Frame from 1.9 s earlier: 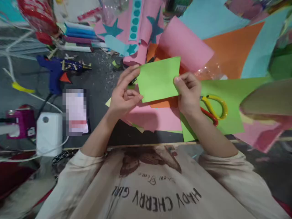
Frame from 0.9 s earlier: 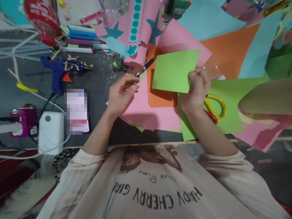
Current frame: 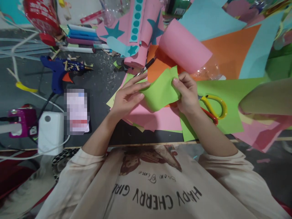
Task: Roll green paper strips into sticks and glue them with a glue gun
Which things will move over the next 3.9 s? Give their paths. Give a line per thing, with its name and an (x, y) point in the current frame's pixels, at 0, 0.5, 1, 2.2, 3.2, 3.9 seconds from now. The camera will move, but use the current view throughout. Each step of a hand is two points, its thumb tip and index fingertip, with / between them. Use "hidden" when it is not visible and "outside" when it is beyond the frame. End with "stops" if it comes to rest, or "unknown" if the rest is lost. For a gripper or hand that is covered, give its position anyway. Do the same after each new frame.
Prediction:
green paper piece for rolling: (161, 91) (157, 102) (153, 108) (144, 80) (151, 81) (151, 84)
scissors with red and yellow handles: (208, 106) (208, 106) (208, 106) (200, 103) (203, 103) (203, 103)
left hand: (146, 98)/(150, 85) (146, 94)/(142, 104) (154, 113)/(158, 104) (141, 97)/(140, 78) (145, 102)/(147, 83) (147, 102)/(148, 85)
right hand: (172, 77)/(176, 86) (176, 73)/(179, 82) (175, 72)/(173, 82) (200, 111)/(200, 100) (198, 116)/(194, 99) (198, 116)/(193, 98)

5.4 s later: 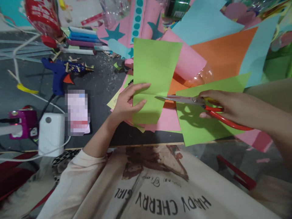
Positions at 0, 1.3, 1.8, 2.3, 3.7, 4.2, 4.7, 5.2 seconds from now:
green paper piece for rolling: (153, 84) (157, 88) (158, 90) (153, 110) (155, 101) (146, 91) (148, 102) (148, 104)
scissors with red and yellow handles: (203, 103) (192, 103) (186, 104) (186, 104) (198, 99) stops
left hand: (147, 102)/(148, 85) (147, 104)/(152, 89) (150, 105)/(153, 89) (152, 105)/(153, 87) (146, 103)/(146, 107) (141, 89)/(135, 75) (145, 92)/(145, 90) (142, 96)/(148, 96)
right hand: (197, 114)/(195, 100) (186, 112)/(184, 101) (180, 112)/(180, 104) (181, 112)/(181, 103) (194, 97)/(193, 91) (155, 88)/(156, 89) (150, 92)/(148, 92) (149, 95)/(147, 94)

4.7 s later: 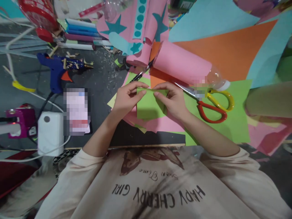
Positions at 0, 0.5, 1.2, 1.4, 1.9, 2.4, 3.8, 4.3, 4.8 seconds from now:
left hand: (147, 92)/(148, 89) (144, 95)/(150, 95) (151, 96)/(150, 93) (151, 95)/(150, 93) (152, 99)/(151, 97) (149, 94)/(148, 92) (147, 92)/(148, 90) (154, 98)/(153, 97) (145, 89)/(144, 90)
right hand: (153, 91)/(151, 92) (152, 95)/(150, 93) (152, 96)/(151, 94) (153, 94)/(153, 95) (151, 99)/(150, 98) (155, 93)/(153, 93) (157, 92)/(154, 90) (152, 98)/(152, 100) (172, 83)/(167, 84)

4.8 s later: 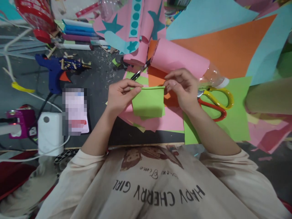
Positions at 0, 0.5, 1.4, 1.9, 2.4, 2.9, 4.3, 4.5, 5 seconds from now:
green paper piece for rolling: (148, 101) (150, 106) (149, 104) (151, 106) (150, 104) (150, 107) (150, 104) stops
left hand: (143, 88)/(141, 89) (150, 93)/(150, 95) (149, 95)/(148, 92) (150, 94)/(149, 93) (150, 95)/(149, 94) (151, 94)/(149, 96) (147, 92)/(148, 96) (147, 93)/(147, 95) (149, 95)/(148, 96)
right hand: (169, 81)/(164, 82) (151, 95)/(150, 97) (151, 93)/(151, 95) (151, 95)/(150, 95) (149, 95)/(150, 98) (149, 95)/(151, 101) (151, 95)/(152, 100) (150, 95)/(150, 98) (151, 95)/(153, 102)

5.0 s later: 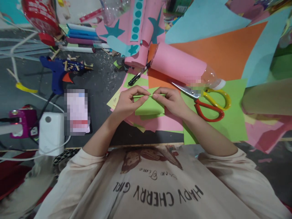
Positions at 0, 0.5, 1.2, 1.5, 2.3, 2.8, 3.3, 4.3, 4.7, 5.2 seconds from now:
green paper piece for rolling: (150, 104) (150, 102) (149, 101) (149, 99) (150, 99) (151, 97) (149, 95) (147, 101) (151, 99) (156, 92)
left hand: (149, 96)/(148, 97) (150, 96)/(148, 95) (149, 94)/(148, 97) (152, 97)/(145, 93) (150, 94)/(149, 95) (151, 96)/(149, 94) (150, 95)/(144, 87) (154, 99)/(150, 99) (143, 88)/(143, 80) (77, 81)/(63, 77)
right hand: (151, 96)/(153, 102) (149, 97)/(151, 99) (148, 98)/(153, 101) (149, 98)/(152, 98) (150, 95)/(154, 100) (151, 95)/(153, 98) (151, 94)/(152, 96) (144, 106)/(148, 106) (148, 104)/(152, 102) (153, 97)/(158, 94)

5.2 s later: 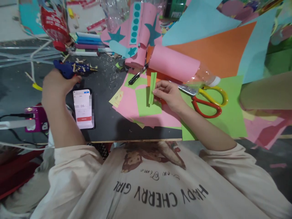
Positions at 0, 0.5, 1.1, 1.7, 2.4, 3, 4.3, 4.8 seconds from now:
green paper piece for rolling: (152, 88) (156, 83) (157, 82) (157, 82) (154, 85) (151, 89) (148, 95) (151, 92)
blue hot glue gun: (70, 69) (68, 56) (120, 88) (123, 90) (122, 87) (118, 85) (105, 77) (75, 66)
left hand: (83, 81)/(72, 78) (89, 75)/(70, 57) (123, 95)/(117, 90) (122, 96)/(118, 91) (121, 94)/(118, 92) (117, 92)/(114, 90) (110, 87)/(99, 76) (88, 82)/(69, 71)
right hand: (149, 93)/(156, 91) (153, 85)/(158, 86) (155, 82)/(159, 84) (154, 83)/(159, 85) (151, 88)/(157, 89) (146, 94)/(153, 93) (145, 101)/(152, 99) (148, 96)/(153, 95)

